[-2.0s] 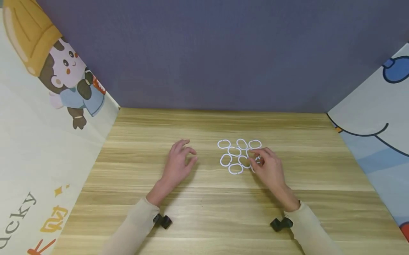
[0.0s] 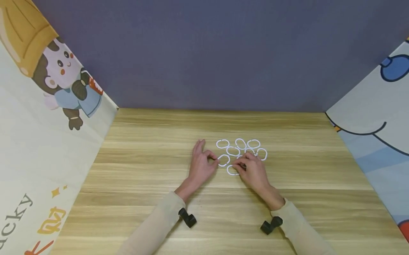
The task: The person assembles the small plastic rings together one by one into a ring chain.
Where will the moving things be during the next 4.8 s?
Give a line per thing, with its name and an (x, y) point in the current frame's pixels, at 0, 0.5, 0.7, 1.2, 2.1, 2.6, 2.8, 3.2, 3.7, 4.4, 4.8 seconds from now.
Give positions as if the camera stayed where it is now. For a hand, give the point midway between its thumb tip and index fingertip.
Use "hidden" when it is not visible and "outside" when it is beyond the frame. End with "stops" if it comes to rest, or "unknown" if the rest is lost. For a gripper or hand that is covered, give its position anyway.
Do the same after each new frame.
white plastic ring: (224, 161) (219, 160) (219, 159) (218, 159) (214, 156) (216, 155) (217, 154) (219, 154) (220, 158) (222, 163) (224, 162)
white plastic ring: (234, 170) (234, 170) (234, 170) (233, 168) (235, 162) (234, 159) (234, 158) (232, 160) (231, 162) (231, 163) (233, 160)
left hand: (219, 163) (216, 159) (216, 159) (216, 157) (213, 151) (213, 153) (214, 154) (216, 156) (218, 160) (219, 162) (220, 163)
right hand: (235, 166) (235, 167) (236, 167) (237, 166) (239, 158) (241, 159) stops

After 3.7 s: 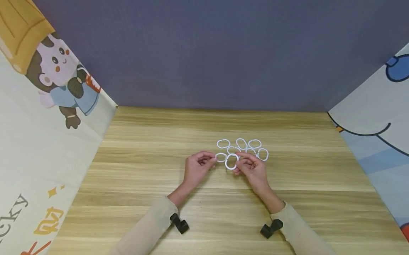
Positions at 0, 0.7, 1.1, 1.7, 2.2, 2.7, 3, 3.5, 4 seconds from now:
white plastic ring: (220, 157) (223, 161) (225, 161) (226, 164) (227, 166) (225, 167) (224, 167) stops
left hand: (218, 159) (220, 161) (221, 162) (224, 164) (225, 166) (223, 162) stops
right hand: (239, 160) (238, 160) (240, 160) (242, 162) (240, 164) (237, 166) stops

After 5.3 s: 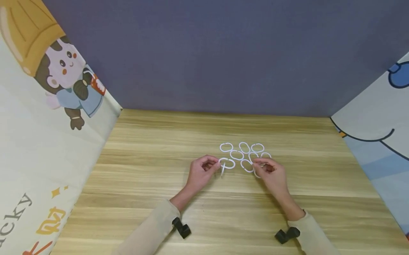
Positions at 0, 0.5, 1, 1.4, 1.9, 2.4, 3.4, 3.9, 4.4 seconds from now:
white plastic ring: (260, 172) (260, 172) (261, 172) (262, 173) (264, 175) (265, 170) (257, 166) (247, 165) (239, 164)
right hand: (256, 165) (267, 167) (268, 169) (270, 172) (270, 171) (272, 166) (265, 160) (254, 159) (246, 159)

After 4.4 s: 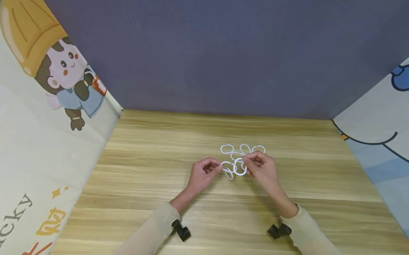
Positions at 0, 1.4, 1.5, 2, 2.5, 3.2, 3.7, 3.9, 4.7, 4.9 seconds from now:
white plastic ring: (229, 174) (229, 174) (230, 174) (228, 171) (231, 173) (230, 173) (229, 173) (229, 173) (224, 179) (224, 181)
white plastic ring: (228, 167) (228, 167) (229, 166) (229, 166) (233, 166) (228, 168) (226, 168) (226, 169) (221, 175) (220, 176)
white plastic ring: (240, 166) (237, 160) (238, 160) (237, 159) (235, 159) (232, 161) (230, 161) (229, 161) (224, 168) (221, 170)
left hand: (224, 168) (224, 168) (224, 169) (226, 171) (225, 170) (226, 163) (225, 164) (225, 164) (220, 170) (217, 173)
right hand: (246, 161) (246, 159) (247, 159) (245, 160) (244, 162) (240, 164) (239, 165) (241, 164) (250, 170) (253, 170)

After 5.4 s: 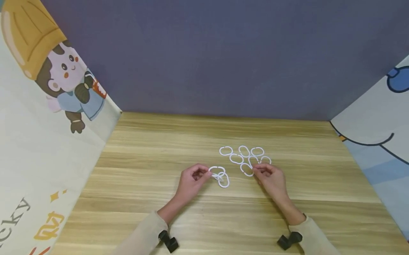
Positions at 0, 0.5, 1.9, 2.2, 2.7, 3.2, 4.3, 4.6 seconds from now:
white plastic ring: (224, 181) (217, 179) (217, 180) (217, 179) (217, 180) (216, 180) (215, 184) (216, 184)
white plastic ring: (247, 169) (247, 169) (247, 170) (246, 168) (243, 168) (238, 168) (225, 174) (222, 176)
right hand: (256, 170) (254, 170) (255, 171) (253, 168) (250, 169) (244, 172) (231, 180) (229, 183)

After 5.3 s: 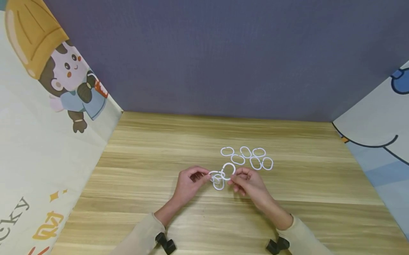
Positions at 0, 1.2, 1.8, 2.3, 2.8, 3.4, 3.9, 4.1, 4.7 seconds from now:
white plastic ring: (219, 183) (223, 184) (213, 191) stops
white plastic ring: (215, 179) (221, 183) (213, 189) stops
white plastic ring: (217, 175) (225, 180) (219, 186) (213, 183) stops
white plastic ring: (228, 171) (227, 170) (222, 176) (218, 174) (216, 173) stops
right hand: (233, 179) (231, 178) (226, 183) (228, 182) (236, 173) (244, 166) (246, 165) (245, 164) (244, 168)

